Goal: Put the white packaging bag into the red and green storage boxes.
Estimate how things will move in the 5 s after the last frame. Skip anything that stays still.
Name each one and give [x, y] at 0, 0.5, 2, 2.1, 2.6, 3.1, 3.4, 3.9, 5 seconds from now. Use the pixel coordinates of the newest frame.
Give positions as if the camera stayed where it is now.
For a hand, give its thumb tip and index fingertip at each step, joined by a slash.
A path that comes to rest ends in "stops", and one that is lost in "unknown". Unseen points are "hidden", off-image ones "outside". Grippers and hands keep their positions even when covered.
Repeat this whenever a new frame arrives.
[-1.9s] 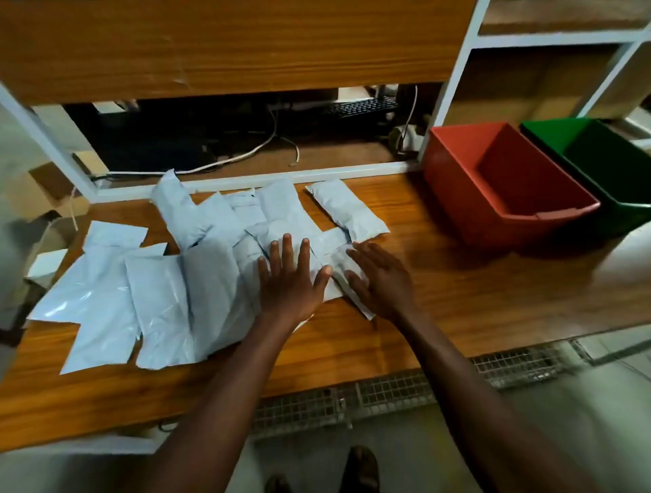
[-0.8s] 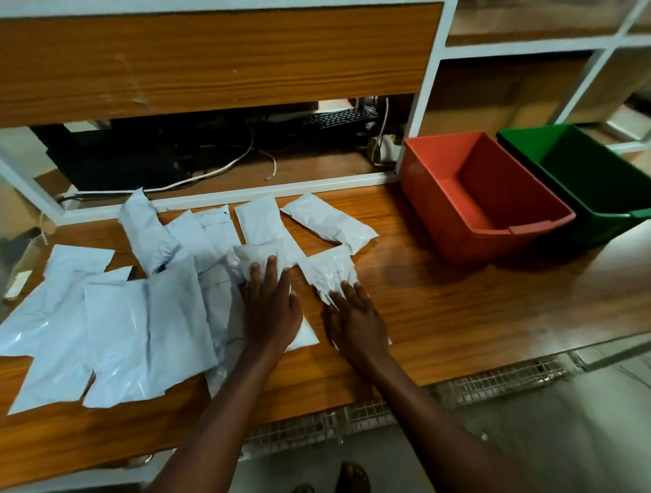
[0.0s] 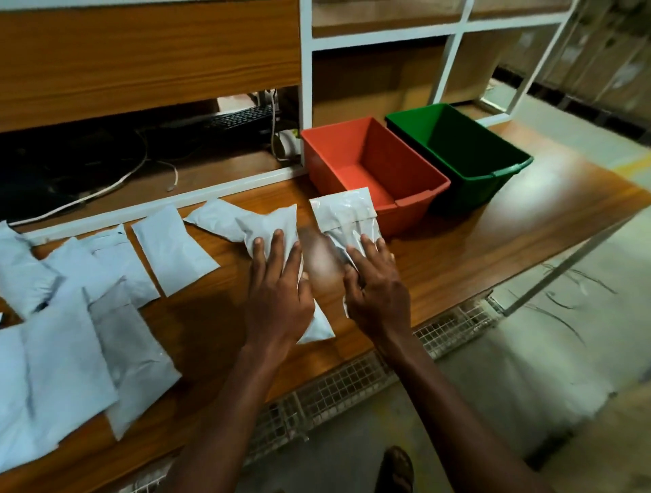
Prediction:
white packaging bag: [283, 274] [361, 201] [342, 185] [341, 186] [345, 181] stops
white packaging bag: [354, 244] [417, 166] [357, 170] [360, 177] [368, 175] stops
left hand: [303, 274]/[294, 242] [372, 202]/[355, 170] [354, 183]/[339, 167] [353, 183]/[338, 169] [362, 157]/[347, 139] [384, 160]/[355, 140] [338, 214]/[302, 189] [224, 303]/[181, 279] [197, 240]/[171, 223]
right hand: [349, 269]/[348, 248] [416, 185]/[409, 168] [353, 193]/[348, 175] [358, 192]/[354, 181] [367, 159]/[363, 147] [391, 162]/[378, 148] [360, 207]/[347, 186] [246, 278]/[234, 246] [224, 238]/[217, 220]

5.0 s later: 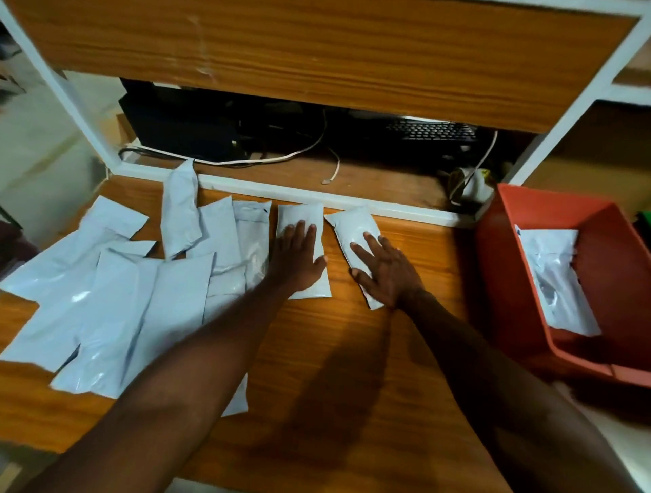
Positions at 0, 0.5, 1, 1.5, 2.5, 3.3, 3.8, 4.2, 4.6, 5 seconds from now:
white packaging bag: [303, 250] [305, 257] [322, 275] [425, 429] outside outside outside [637, 294] outside outside
white packaging bag: [362, 254] [369, 256] [383, 280] [511, 466] outside outside outside outside outside outside
left hand: [326, 255]/[312, 224] [325, 259]/[317, 231] [336, 272]/[333, 248] [447, 436]/[457, 387] outside outside outside outside/[648, 272] outside outside
right hand: [353, 269]/[355, 243] [349, 259]/[357, 235] [370, 280]/[375, 264] [493, 468]/[511, 437] outside outside outside outside/[649, 290] outside outside

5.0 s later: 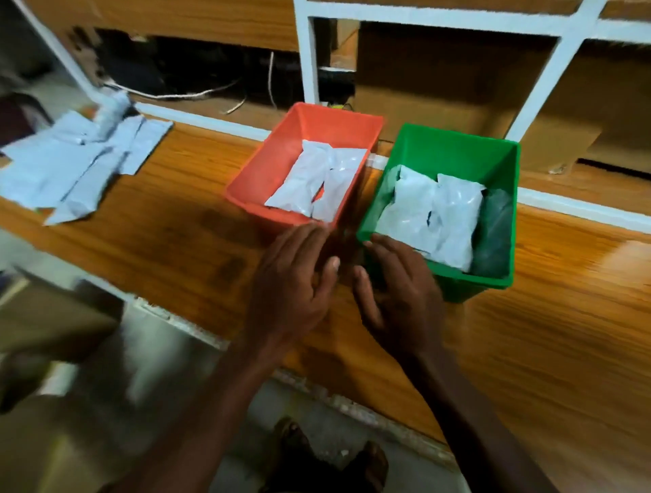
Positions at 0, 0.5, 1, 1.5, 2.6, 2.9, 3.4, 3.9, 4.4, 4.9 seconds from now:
white packaging bag: [69, 173] [69, 173] [69, 173] [69, 173] [59, 171] [59, 175] [61, 179] [63, 208] [79, 305] [170, 369]
white packaging bag: [90, 188] [90, 188] [90, 188] [90, 188] [83, 186] [81, 188] [91, 191] [94, 246] [91, 375] [187, 468]
left hand: [331, 257]/[324, 227] [137, 333]/[127, 309] [32, 315]/[21, 301] outside [78, 172]/[93, 156] [76, 179]/[97, 165] [72, 183]/[95, 175] [73, 219]/[101, 212] [88, 321]/[120, 317] [180, 391]/[211, 388]
right hand: [362, 266]/[371, 244] [173, 324]/[188, 295] [62, 305]/[85, 277] outside/[26, 225] [69, 184]/[98, 172] [68, 187]/[96, 175] [79, 193]/[97, 185] [81, 242]/[101, 238] [72, 364]/[99, 369] [165, 452]/[197, 463]

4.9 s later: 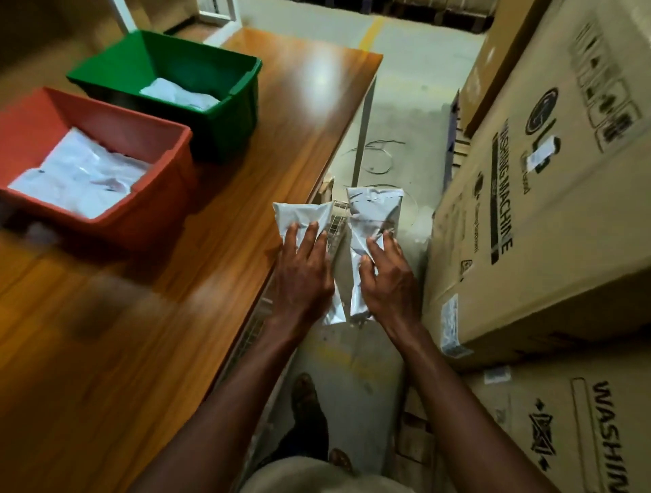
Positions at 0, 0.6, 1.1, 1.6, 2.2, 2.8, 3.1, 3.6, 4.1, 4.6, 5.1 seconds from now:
white packaging bag: [308, 262] [321, 126] [255, 28] [165, 36] [163, 108] [166, 107] [166, 107] [166, 107] hidden hidden hidden
white packaging bag: [372, 252] [367, 126] [283, 39] [181, 41] [174, 98] [164, 79] stops
left hand: [324, 258]/[321, 235] [332, 126]/[325, 112] [252, 36]/[235, 24] [159, 30]/[139, 27] [175, 105]/[151, 101] [168, 41]/[134, 32] [194, 51]/[152, 44] [217, 167]/[173, 176] [198, 353]/[139, 400] outside outside
right hand: [366, 259]/[368, 241] [365, 128]/[363, 119] [288, 44]/[276, 32] [181, 33]/[175, 38] [176, 108]/[161, 100] [179, 43]/[162, 35] [204, 61]/[186, 52] [214, 156]/[187, 148] [180, 320]/[138, 322] outside outside

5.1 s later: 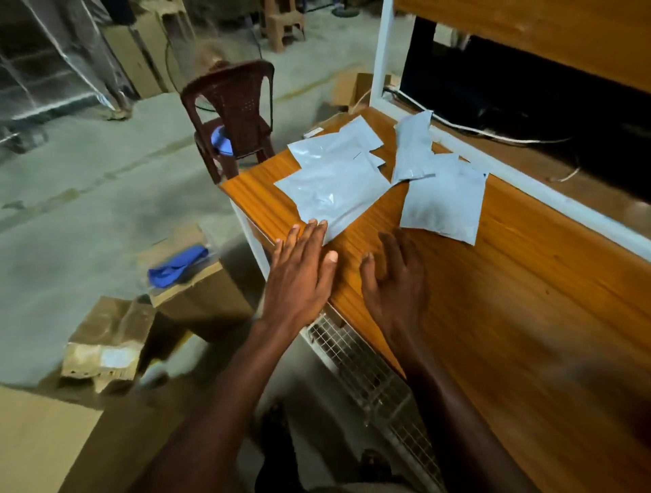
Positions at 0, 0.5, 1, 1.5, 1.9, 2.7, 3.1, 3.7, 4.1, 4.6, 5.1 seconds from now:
white packaging bag: [313, 183] [313, 183] [313, 183] [324, 170] [326, 174] [349, 216] [399, 319] outside outside outside outside
white packaging bag: [348, 198] [348, 198] [348, 198] [344, 206] [345, 211] [371, 270] [419, 409] outside outside outside outside
left hand: [332, 251]/[321, 221] [306, 176]/[307, 155] [326, 144]/[335, 133] [339, 167]/[356, 153] [340, 183]/[358, 168] [356, 224]/[379, 219] [408, 338]/[444, 339] outside outside outside outside
right hand: [370, 255]/[385, 237] [337, 194]/[356, 186] [341, 167]/[364, 163] [345, 177]/[373, 176] [334, 190]/[365, 190] [365, 250]/[392, 255] [415, 386]/[450, 408] outside outside outside outside

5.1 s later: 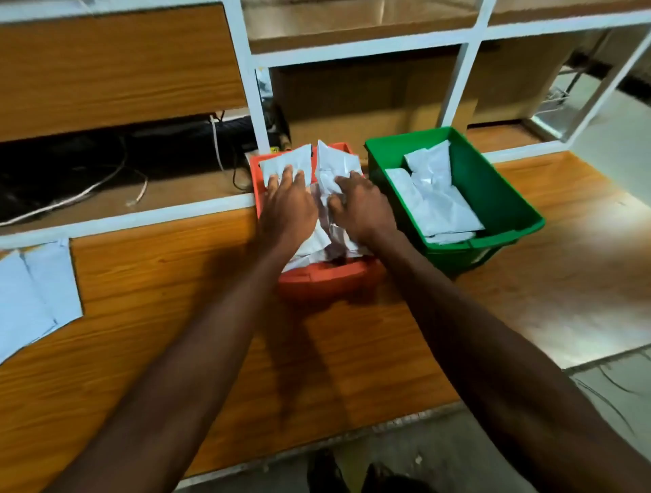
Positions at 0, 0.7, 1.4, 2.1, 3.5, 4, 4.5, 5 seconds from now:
white packaging bag: [294, 203] [295, 221] [295, 220] [295, 220] hidden hidden hidden hidden
white packaging bag: [340, 196] [332, 216] [332, 209] [332, 209] hidden hidden hidden hidden
white packaging bag: outside outside outside outside outside outside [1, 292] [2, 302]
white packaging bag: [18, 305] [18, 305] [18, 305] [18, 305] [18, 305] [13, 307] [44, 313] [45, 319]
left hand: [305, 190]/[299, 170] [316, 220]/[305, 196] [300, 207]/[287, 184] outside/[114, 472] outside outside outside outside
right hand: [335, 198]/[340, 196] [320, 230]/[321, 201] [329, 218]/[328, 198] [167, 468]/[175, 423] outside outside outside/[17, 307] outside

